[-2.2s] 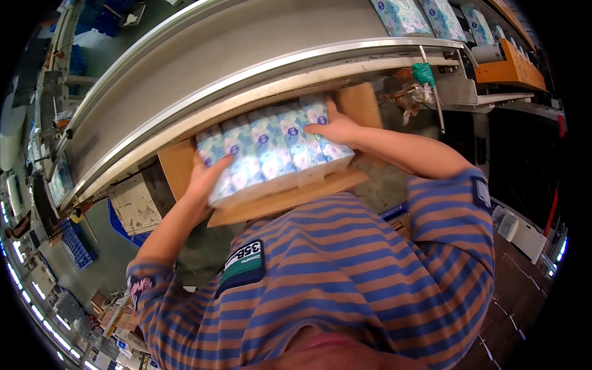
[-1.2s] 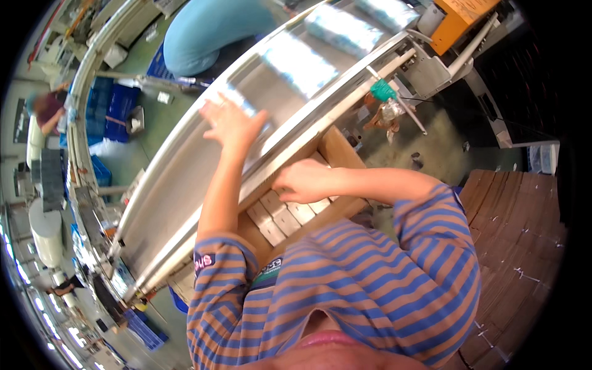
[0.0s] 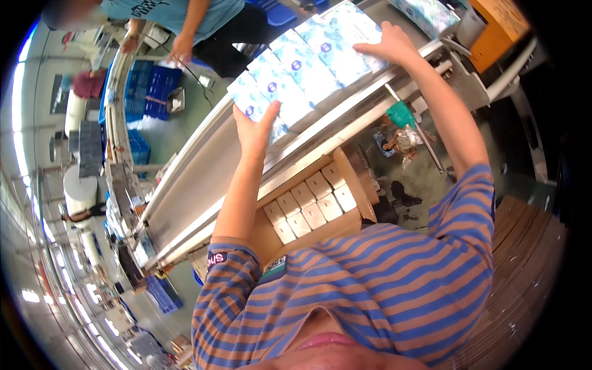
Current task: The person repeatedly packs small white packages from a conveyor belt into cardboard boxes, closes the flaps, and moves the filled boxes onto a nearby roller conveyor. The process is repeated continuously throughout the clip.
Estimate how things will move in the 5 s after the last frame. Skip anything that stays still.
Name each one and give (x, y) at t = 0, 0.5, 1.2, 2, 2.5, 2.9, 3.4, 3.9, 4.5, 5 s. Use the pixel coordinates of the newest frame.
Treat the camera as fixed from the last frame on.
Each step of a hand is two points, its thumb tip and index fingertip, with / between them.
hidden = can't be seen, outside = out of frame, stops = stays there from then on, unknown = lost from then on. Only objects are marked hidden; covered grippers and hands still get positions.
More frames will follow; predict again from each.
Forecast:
row of blue-white tissue packs: (305, 72) (257, 110) (312, 229) (299, 231) stops
row of blue-white tissue packs: hidden (407, 3) (407, 3) (283, 90) (268, 89) (294, 75) (268, 105) (250, 127) (246, 124) (266, 241)
left hand: (272, 104)/(241, 97) (226, 135)/(217, 129) (290, 226)/(292, 233) (249, 131)/(235, 120) (269, 106)/(235, 99) (279, 94)/(248, 86) (253, 126)/(226, 117) (224, 154)/(202, 149) (219, 150)/(207, 143) (242, 272)/(205, 259)
right hand: (360, 44)/(383, 28) (290, 82)/(307, 33) (317, 216)/(326, 207) (285, 102)/(302, 67) (295, 90)/(298, 58) (319, 58)/(319, 33) (355, 48)/(384, 25) (325, 39)/(342, 10) (277, 95)/(290, 61) (313, 241)/(314, 174)

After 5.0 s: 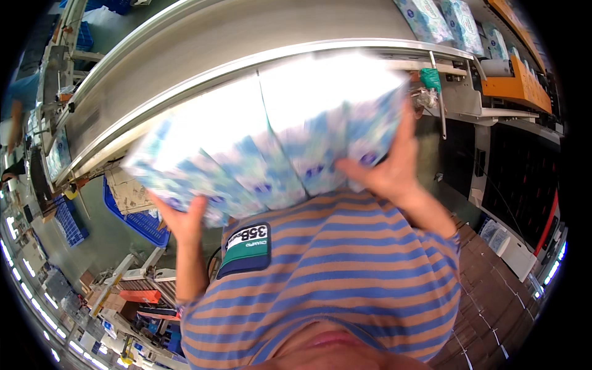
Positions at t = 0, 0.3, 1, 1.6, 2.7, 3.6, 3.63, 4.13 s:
brown cardboard box: (278, 131) (278, 131) (237, 142) (274, 137) (219, 286) (200, 330) (199, 330) (186, 336)
row of blue-white tissue packs: (273, 139) (276, 136) (227, 126) hidden hidden hidden hidden hidden
left hand: (203, 188)/(146, 164) (236, 138)/(222, 118) (205, 167)/(185, 144) (217, 142)/(209, 125) (232, 317)/(231, 303) (219, 328)/(219, 330) (218, 328)/(218, 330) (211, 337)/(209, 337)
right hand: (341, 153)/(391, 75) (307, 122)/(308, 99) (288, 189)/(290, 144) (350, 109)/(364, 109) (169, 274)/(171, 261) (193, 338)/(186, 335) (192, 338)/(186, 335) (184, 346)/(176, 346)

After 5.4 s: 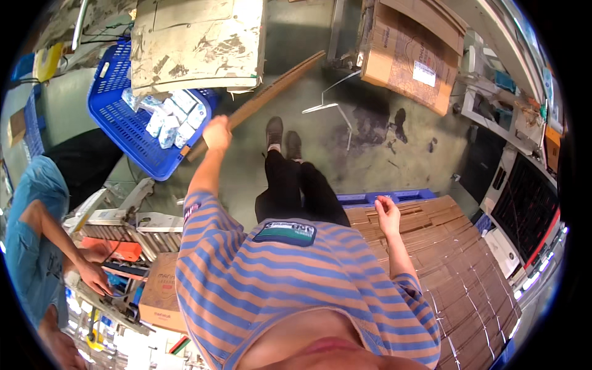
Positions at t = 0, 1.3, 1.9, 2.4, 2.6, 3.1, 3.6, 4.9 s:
brown cardboard box: (259, 100) (505, 72) (467, 66) (465, 81) (491, 83) (448, 60) (443, 61) (443, 61)
left hand: (230, 124)/(225, 124) (495, 70)/(500, 69) (441, 67)/(458, 31) (373, 43)/(363, 42) (488, 33)/(457, 4) (393, 26)/outside unknown
right hand: (376, 200)/(379, 195) (530, 109)/(530, 104) (477, 107)/(488, 90) (515, 121)/(512, 111) (512, 122)/(501, 102) (491, 84)/(486, 78) outside unknown

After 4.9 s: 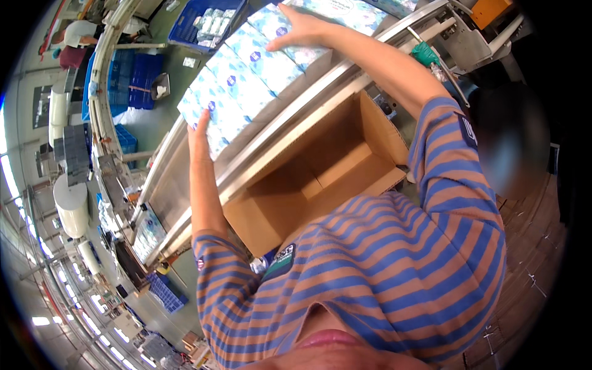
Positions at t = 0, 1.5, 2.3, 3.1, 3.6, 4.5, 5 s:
row of blue-white tissue packs: (250, 79) (325, 180) stops
row of blue-white tissue packs: (347, 11) (238, 84) (285, 37) (263, 171) (323, 167) hidden hidden
left hand: (205, 112)/(199, 107) (226, 112)/(206, 105) (265, 73)/(228, 69) (217, 225)/(185, 204) (316, 197)/(287, 179) (310, 180)/(300, 159) (288, 177)/(284, 172)
right hand: (270, 50)/(279, 4) (235, 112)/(239, 72) outside (315, 147)/(307, 54) (355, 165)/(343, 133) (313, 170)/(310, 155) (296, 164)/(294, 157)

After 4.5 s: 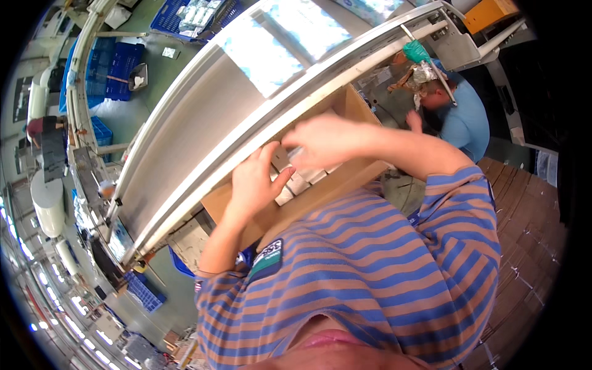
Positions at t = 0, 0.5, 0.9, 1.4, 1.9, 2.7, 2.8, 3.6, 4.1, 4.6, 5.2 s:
row of blue-white tissue packs: (291, 37) (291, 37) (209, 93) (236, 65) (240, 60) (313, 200) (316, 184) (310, 182) (310, 182) (310, 182) hidden
row of blue-white tissue packs: hidden hidden hidden hidden hidden (265, 53) (265, 53) (270, 31) outside (304, 13) (296, 206)
left hand: (298, 172)/(286, 150) (273, 169)/(269, 163) (179, 124)/(168, 112) (213, 105)/(181, 99) (203, 103)/(175, 102) (273, 204)/(267, 202) (282, 187)/(278, 194) (255, 63)/(215, 51) (314, 10)/outside (248, 55)/(219, 50) (275, 232)/(224, 212)
right hand: (302, 162)/(298, 146) (285, 155)/(282, 148) (213, 120)/(222, 75) (254, 51)/(272, 16) (291, 44)/(308, 17) (331, 171)/(338, 155) (327, 164)/(333, 155) (282, 34)/(300, 14) outside (335, 2)/outside (358, 183)/(363, 119)

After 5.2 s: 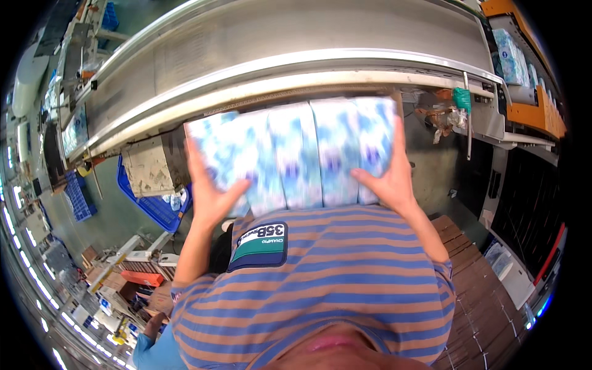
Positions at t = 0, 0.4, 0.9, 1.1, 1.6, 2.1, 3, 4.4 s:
brown cardboard box: (289, 130) (289, 130) (289, 130) (338, 137) (367, 172) (403, 154) (260, 279) (177, 303)
row of blue-white tissue packs: (296, 157) (293, 168) (319, 204) (319, 204) hidden hidden hidden hidden
left hand: (247, 179)/(202, 135) (293, 140)/(281, 118) (246, 158)/(206, 142) (325, 172)/(299, 133) (337, 205)/(316, 171) (349, 153)/(335, 154) (264, 331)/(267, 317) (188, 322)/(194, 329)
right hand: (355, 168)/(392, 112) (370, 128)/(371, 111) (436, 142)/(441, 123) (387, 203)/(394, 161) (440, 168)/(445, 157) (461, 151)/(461, 140) (206, 290)/(210, 274) (179, 323)/(173, 325)

